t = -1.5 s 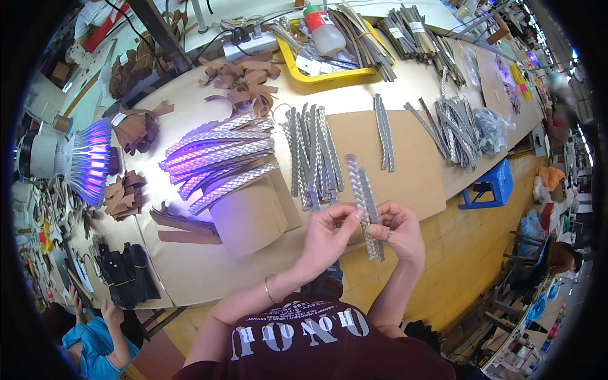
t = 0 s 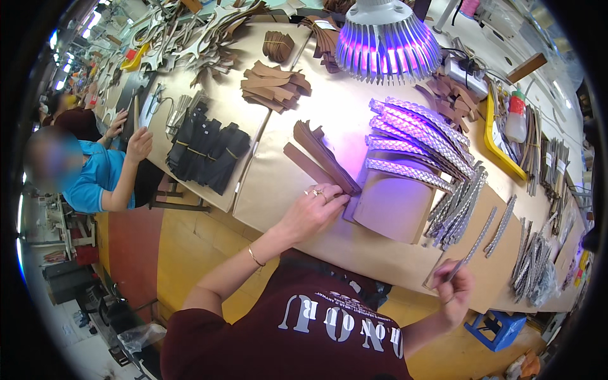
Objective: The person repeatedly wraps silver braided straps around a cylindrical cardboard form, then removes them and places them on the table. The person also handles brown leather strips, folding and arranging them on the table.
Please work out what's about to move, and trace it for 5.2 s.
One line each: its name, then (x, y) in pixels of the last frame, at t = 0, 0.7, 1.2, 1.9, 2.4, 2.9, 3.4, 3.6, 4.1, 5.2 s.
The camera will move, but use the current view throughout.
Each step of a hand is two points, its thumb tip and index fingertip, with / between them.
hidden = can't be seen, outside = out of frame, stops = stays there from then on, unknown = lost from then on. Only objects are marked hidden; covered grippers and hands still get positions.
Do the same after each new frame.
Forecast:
silver braided strap: (454, 271) (316, 244) (319, 236) (435, 234) (450, 243) (445, 241) (469, 231) (474, 230) (472, 227) (435, 151)
brown leather strip: (310, 165) (314, 172) (246, 150) (392, 243) (394, 233) (395, 226) (407, 217) (408, 214) (397, 206) (398, 202)
brown leather strip: hidden hidden (323, 186) (312, 168) stops
left hand: (338, 209)/(344, 198) (327, 210)/(334, 206) (215, 138)/(226, 134) (376, 232)/(380, 226) (396, 278)/(409, 259) (374, 211)/(382, 193) (368, 205)/(375, 183) (368, 201)/(372, 177) (363, 198)/(365, 181) (361, 136)/(379, 134)
right hand: (440, 280)/(438, 265) (323, 249)/(340, 249) (324, 243)/(340, 242) (395, 248)/(411, 224) (423, 245)/(423, 240) (442, 235)/(440, 236) (453, 234)/(450, 234) (454, 233)/(451, 231) (463, 234)/(469, 226) (436, 141)/(441, 121)

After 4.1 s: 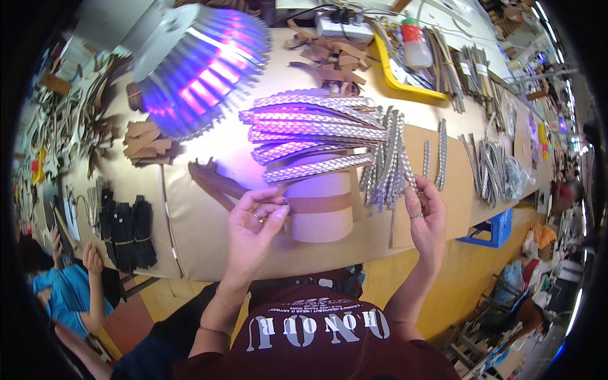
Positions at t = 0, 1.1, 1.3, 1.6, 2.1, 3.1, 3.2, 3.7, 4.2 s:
silver braided strap: (410, 178) (326, 143) (338, 137) (353, 161) (344, 212) (330, 204) (330, 203) (332, 204) (342, 204)
left hand: (283, 210)/(277, 192) (242, 162)/(262, 147) (273, 182)/(297, 177) (290, 192)/(306, 191) (316, 239)/(299, 213) (327, 240)/(313, 212) (326, 240)/(313, 212) (323, 239)/(311, 212) (316, 236)/(313, 212)
right hand: (404, 190)/(407, 177) (321, 131)/(321, 102) (368, 108)/(366, 82) (436, 140)/(462, 122) (337, 221)/(350, 219) (326, 203)/(341, 208) (326, 202)/(342, 208) (327, 202)/(344, 210) (339, 205)/(359, 202)

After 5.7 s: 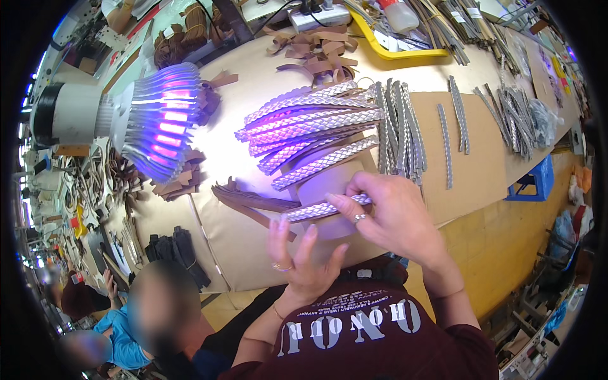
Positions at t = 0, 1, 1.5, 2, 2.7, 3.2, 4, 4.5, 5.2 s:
silver braided strap: (325, 208) (338, 203) (343, 196) (348, 194) (339, 200) (339, 199) (327, 202) stops
brown leather strip: (325, 215) (334, 208) (338, 205) (341, 203) (341, 205) (345, 202) (337, 207) (338, 203) (335, 191)
left hand: (339, 239)/(314, 223) (354, 236)/(328, 211) (358, 236)/(331, 209) (361, 238)/(329, 210) (363, 238)/(326, 211) (357, 237)/(322, 208) (362, 244)/(342, 210) (369, 232)/(350, 205) (364, 230)/(349, 205)
right hand: (335, 200)/(357, 196) (339, 193)/(340, 168) (344, 194)/(354, 172) (363, 189)/(379, 176) (356, 191)/(372, 179) (357, 182)/(365, 193) (357, 201)/(365, 193) (362, 199)/(368, 190) (366, 199)/(370, 203)

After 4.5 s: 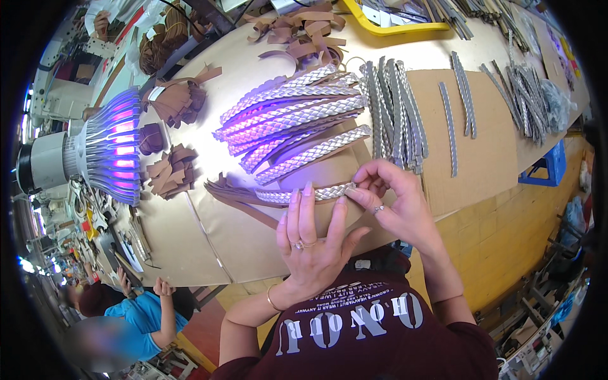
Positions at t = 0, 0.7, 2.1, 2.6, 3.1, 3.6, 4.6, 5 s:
silver braided strap: (309, 196) (312, 195) (315, 150) (308, 149) stops
brown leather strip: (322, 201) (320, 188) (322, 155) hidden hidden hidden hidden hidden
brown leather strip: (252, 212) (252, 212) (252, 212) (252, 212) (250, 216) (294, 230) (334, 197) (334, 197)
silver braided strap: hidden hidden hidden hidden hidden hidden (437, 125) (370, 144)
left hand: (363, 226)/(339, 199) (358, 224)/(339, 199) (363, 218)/(305, 160) (225, 195)/(212, 187) (224, 208)/(219, 209) (244, 223)/(227, 216) (272, 237)/(267, 229) (325, 204)/(319, 163)
right hand: (352, 193)/(359, 182) (357, 193)/(362, 196) (375, 126)/(377, 139) (421, 134)/(423, 137) (385, 181)/(395, 171) (345, 233)/(332, 203) (442, 159)/(438, 152) (396, 197)/(387, 183)

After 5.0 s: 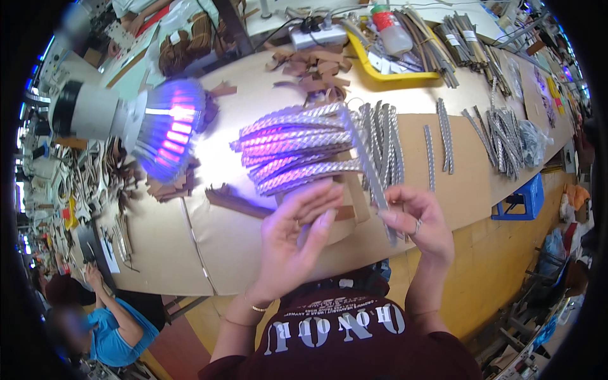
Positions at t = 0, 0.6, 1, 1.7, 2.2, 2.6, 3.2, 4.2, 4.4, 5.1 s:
brown leather strip: (342, 213) (342, 213) (342, 213) (328, 212) (318, 211) (316, 204) (316, 204) (330, 212) (333, 213) (326, 222)
silver braided strap: (366, 169) (363, 157) (337, 192) (246, 212) (313, 202) (306, 218) (313, 211) (329, 207) (334, 209) (325, 215)
left hand: (327, 215)/(324, 181) (309, 221)/(313, 202) (288, 218)/(271, 184) (267, 266)/(256, 245) (331, 251)/(305, 223) (338, 245)/(313, 218) (340, 246)/(314, 218) (341, 246)/(318, 217) (337, 245)/(313, 218) (325, 244)/(300, 222)
right hand: (385, 213)/(377, 202) (329, 200)/(333, 173) (352, 185)/(354, 171) (243, 192)/(240, 193) (337, 213)/(311, 192) (313, 214)/(309, 198) (318, 207)/(320, 192) (328, 206)/(335, 195) (344, 210)/(362, 204) (352, 213)/(367, 213)

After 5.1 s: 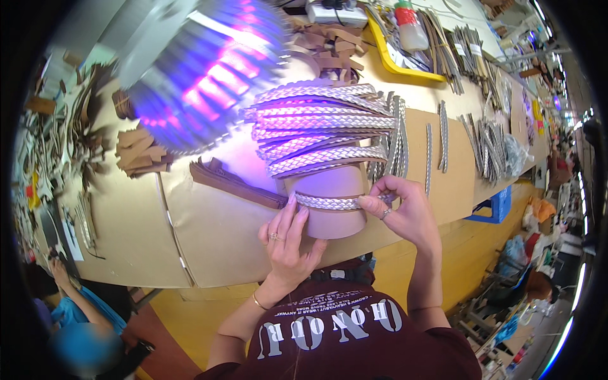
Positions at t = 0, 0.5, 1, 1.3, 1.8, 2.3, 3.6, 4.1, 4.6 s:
brown leather strip: (329, 209) (319, 210) (313, 213) (328, 187) (329, 192) (332, 151) (310, 169) (348, 230) (355, 250)
silver braided strap: (329, 202) (321, 205) (316, 207) (329, 183) (333, 188) (334, 147) (314, 162) (354, 229) (360, 249)
left hand: (324, 233)/(302, 208) (312, 232)/(288, 207) (312, 233)/(286, 208) (295, 232)/(265, 193) (322, 203)/(271, 162) (283, 132)/(243, 111) (248, 176)/(215, 154) (349, 239)/(359, 221) (348, 257)/(358, 242)
right hand: (361, 202)/(373, 203) (355, 195)/(354, 203) (345, 198)/(353, 195) (369, 198)/(374, 198) (378, 199)/(376, 187) (385, 174)/(384, 159) (373, 157)/(392, 127) (389, 228)/(394, 208) (400, 242)/(385, 238)

